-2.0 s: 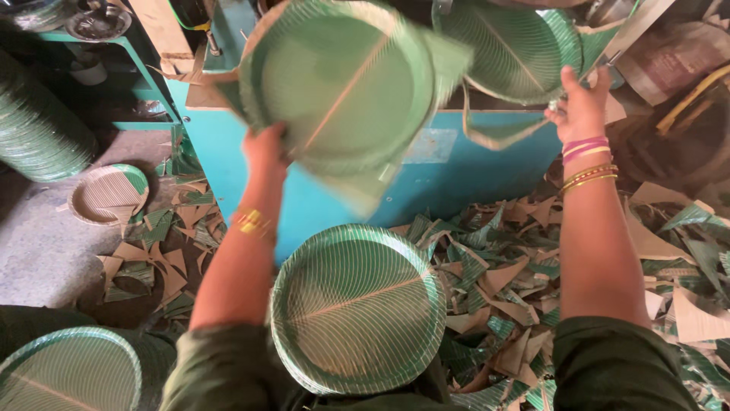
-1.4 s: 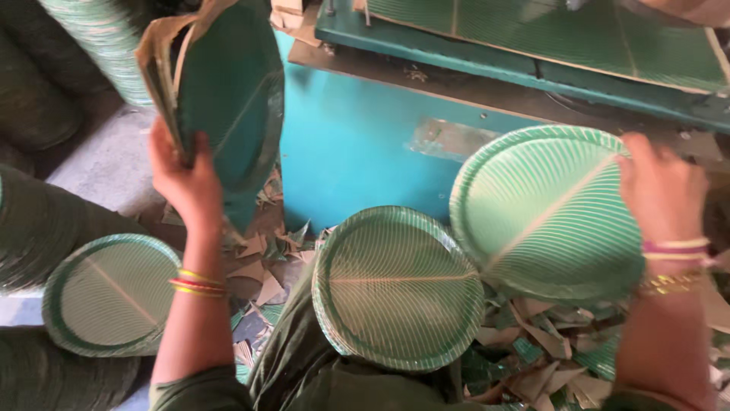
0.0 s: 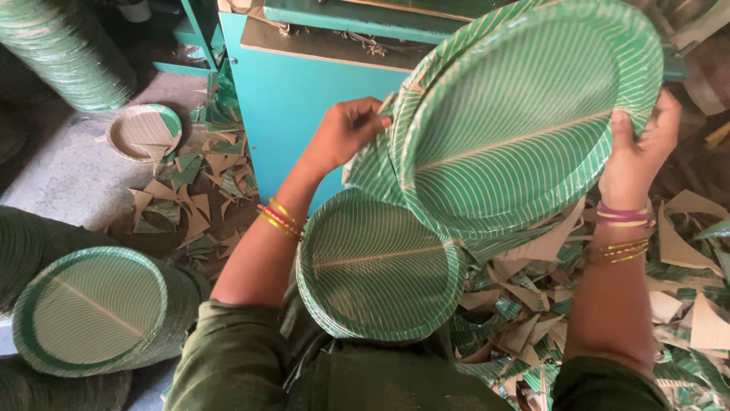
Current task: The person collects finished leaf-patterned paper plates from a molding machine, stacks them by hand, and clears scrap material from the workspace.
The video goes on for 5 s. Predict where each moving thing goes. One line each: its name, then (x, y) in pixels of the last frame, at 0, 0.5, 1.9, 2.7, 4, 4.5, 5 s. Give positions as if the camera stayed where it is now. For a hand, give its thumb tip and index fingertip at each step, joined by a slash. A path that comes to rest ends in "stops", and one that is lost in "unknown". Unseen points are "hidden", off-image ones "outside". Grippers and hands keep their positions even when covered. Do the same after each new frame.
stack of green leaf-patterned plates: (379, 265) (379, 265) (381, 233) (392, 249) stops
green leaf-patterned paper plate: (508, 120) (529, 122) hidden hidden hidden hidden hidden
green leaf-patterned paper plate: (530, 120) (553, 128) (379, 222) (392, 246) stops
green leaf-patterned paper plate: hidden hidden hidden outside (220, 85) (369, 149) hidden
green leaf-patterned paper plate: hidden hidden hidden hidden (445, 137) (380, 144) (550, 51)
left hand: (389, 119)/(387, 117) (398, 103)/(390, 99) (317, 200)/(314, 185) (387, 27)/(355, 42) (193, 135)/(165, 115) (274, 153)/(266, 151) (250, 133)/(224, 107)
right hand: (616, 113)/(641, 92) (620, 134)/(649, 127) (459, 248)/(467, 225) (578, 124)/(591, 110) (521, 88)/(528, 53) (429, 76)/(440, 63) (572, 103)/(587, 106)

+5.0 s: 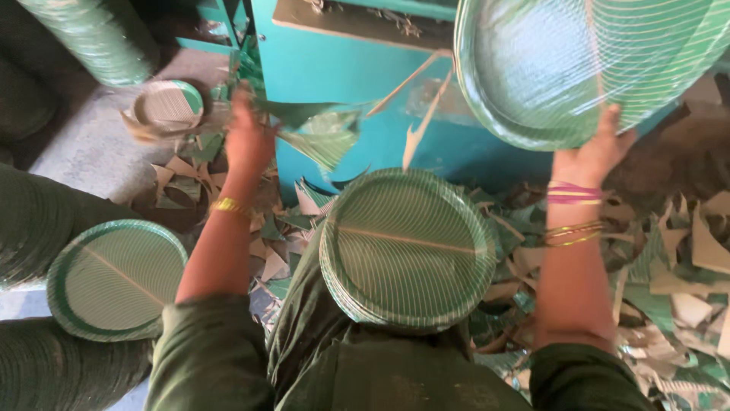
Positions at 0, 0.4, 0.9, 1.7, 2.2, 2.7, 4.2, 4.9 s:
stack of green leaf-patterned plates: (407, 250) (407, 250) (407, 250) (284, 229) (97, 275) (103, 261) stops
green leaf-patterned paper plate: (593, 51) (508, 64) (521, 131) (294, 218) (93, 274) (103, 261) stops
green leaf-patterned paper plate: hidden hidden hidden hidden hidden hidden (395, 214) (486, 173)
green leaf-patterned paper plate: hidden hidden hidden hidden hidden hidden (490, 138) (497, 167)
left hand: (272, 129)/(247, 103) (411, 100)/(380, 69) (378, 112)/(360, 94) (231, 234)/(200, 216) (91, 335)/(70, 346) (321, 169)/(314, 152) (348, 179)/(345, 166) (340, 120)/(338, 111)
right hand: (613, 108)/(629, 110) (564, 140)/(576, 129) (575, 190)/(593, 184) (393, 188)/(370, 190) (223, 179)/(218, 168) (600, 115)/(600, 106) (561, 150)/(572, 126) (558, 192)/(578, 164)

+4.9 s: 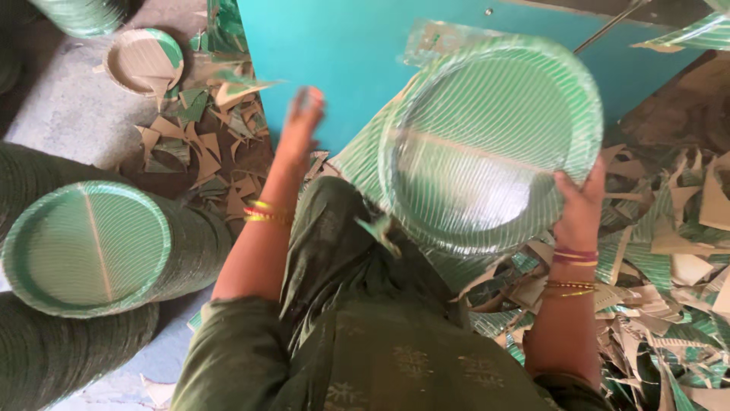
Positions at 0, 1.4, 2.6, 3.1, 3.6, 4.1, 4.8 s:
green leaf-patterned paper plate: (492, 146) (362, 91) (383, 229) (398, 232) stops
green leaf-patterned paper plate: hidden hidden hidden hidden outside (321, 50) (389, 99)
green leaf-patterned paper plate: hidden hidden hidden hidden hidden outside (421, 104)
left hand: (320, 103)/(318, 92) (301, 148)/(287, 131) (325, 229)/(302, 210) (403, 39)/(385, 17) outside (250, 81)/(205, 37) (338, 66)/(334, 39)
right hand: (555, 174)/(578, 144) (561, 187)/(560, 183) (668, 22)/outside (525, 165)/(520, 135) outside (675, 11)/(706, 17) (482, 30)/outside

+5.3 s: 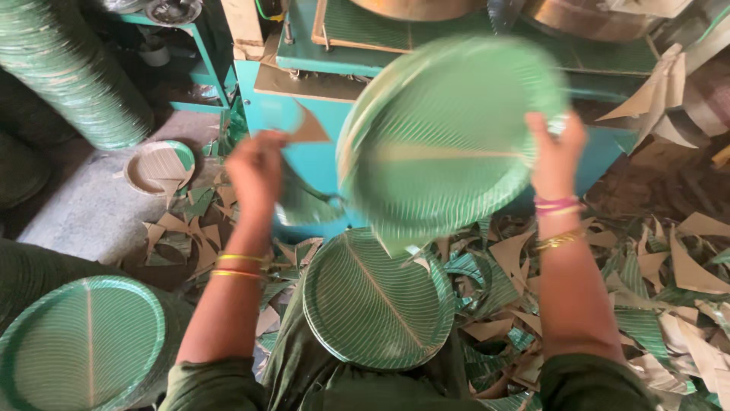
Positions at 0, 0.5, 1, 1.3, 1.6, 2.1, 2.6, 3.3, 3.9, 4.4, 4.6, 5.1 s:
green leaf-patterned paper plate: (454, 137) (506, 76) (409, 225) (388, 292) (385, 301) (386, 306) (384, 298) stops
green leaf-patterned paper plate: hidden hidden hidden hidden hidden hidden hidden (395, 26) (391, 60) (244, 166) (271, 152) (394, 194)
green leaf-patterned paper plate: hidden hidden hidden hidden hidden hidden hidden hidden (582, 63) (536, 90) (477, 130) (412, 194)
left hand: (264, 142)/(270, 141) (369, 128)/(345, 105) (327, 218)/(315, 196) (328, 262)/(316, 243) (321, 261)/(315, 257) (320, 264)/(317, 261) (288, 249)/(292, 246) (388, 46)/(348, 76) (350, 108)/(343, 103) (215, 174)/(200, 145) (238, 160)/(225, 136) (310, 194)/(310, 187)
right hand: (539, 118)/(548, 109) (544, 151)/(564, 149) (475, 242)/(467, 232) (455, 276)/(458, 260) (449, 293)/(453, 272) (454, 302)/(460, 283) (475, 291)/(470, 284) (587, 128)/(622, 111) (616, 92)/(657, 94) (582, 135)/(610, 110) (528, 170)/(554, 145) (463, 152)/(470, 127)

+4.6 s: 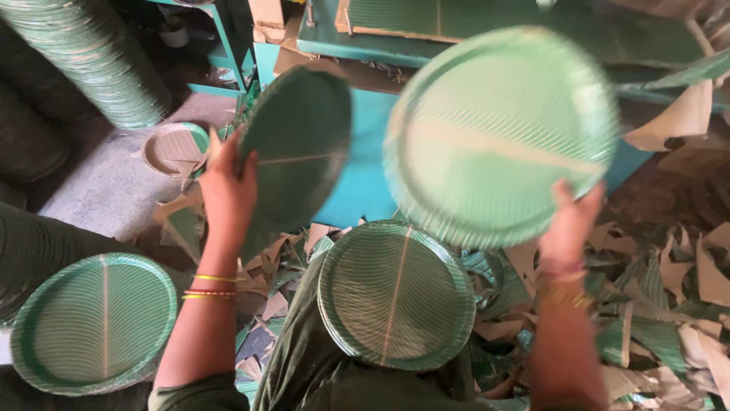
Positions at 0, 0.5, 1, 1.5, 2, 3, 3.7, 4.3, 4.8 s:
green leaf-patterned paper plate: (291, 148) (415, 200) hidden hidden hidden hidden hidden hidden hidden
green leaf-patterned paper plate: (502, 137) (378, 271) (424, 213) (522, 175) (382, 294) (59, 314) (141, 273) stops
green leaf-patterned paper plate: hidden hidden hidden hidden hidden hidden hidden (467, 105) (357, 205)
left hand: (256, 155)/(244, 130) (328, 194)/(328, 187) (264, 155)/(267, 149) (245, 154)/(224, 152) (351, 230)/(344, 237) (76, 380)/(88, 381) (340, 205)/(346, 197) (397, 132)/(391, 121) (309, 207)/(302, 201)
right hand: (555, 182)/(584, 157) (489, 159)/(498, 134) (523, 180)/(535, 170) (561, 237)/(573, 222) (469, 282)/(475, 270) (451, 240)/(434, 236) (566, 183)/(580, 174) (673, 83)/(717, 84) (623, 116)/(644, 101)

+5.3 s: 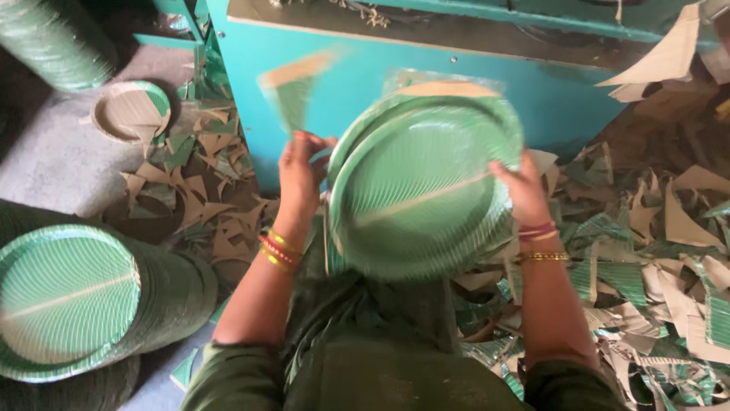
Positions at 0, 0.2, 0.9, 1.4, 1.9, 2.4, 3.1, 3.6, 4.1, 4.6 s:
green leaf-patterned paper plate: (424, 188) (460, 141) (561, 104) (341, 153) (266, 180) (355, 217) (386, 247) (404, 213) (407, 230) (411, 229)
pointed brown paper scrap: (662, 59) (662, 59) (662, 59) (662, 59) (639, 35) hidden hidden hidden hidden hidden
left hand: (299, 135)/(315, 138) (339, 158)/(343, 146) (314, 135)/(262, 119) (278, 176)/(275, 171) (245, 204)/(250, 204) (285, 216)/(280, 216) (320, 236)/(310, 230) (237, 246)/(240, 250) (90, 323)/(110, 326) (109, 311)/(90, 341)
right hand: (497, 160)/(501, 143) (527, 161)/(528, 149) (563, 179)/(567, 171) (626, 93)/(672, 76) (630, 38)/(672, 19) (566, 75)/(572, 61) (381, 273)/(378, 237) (390, 257)/(391, 215) (402, 271)/(395, 235) (395, 286)/(391, 242)

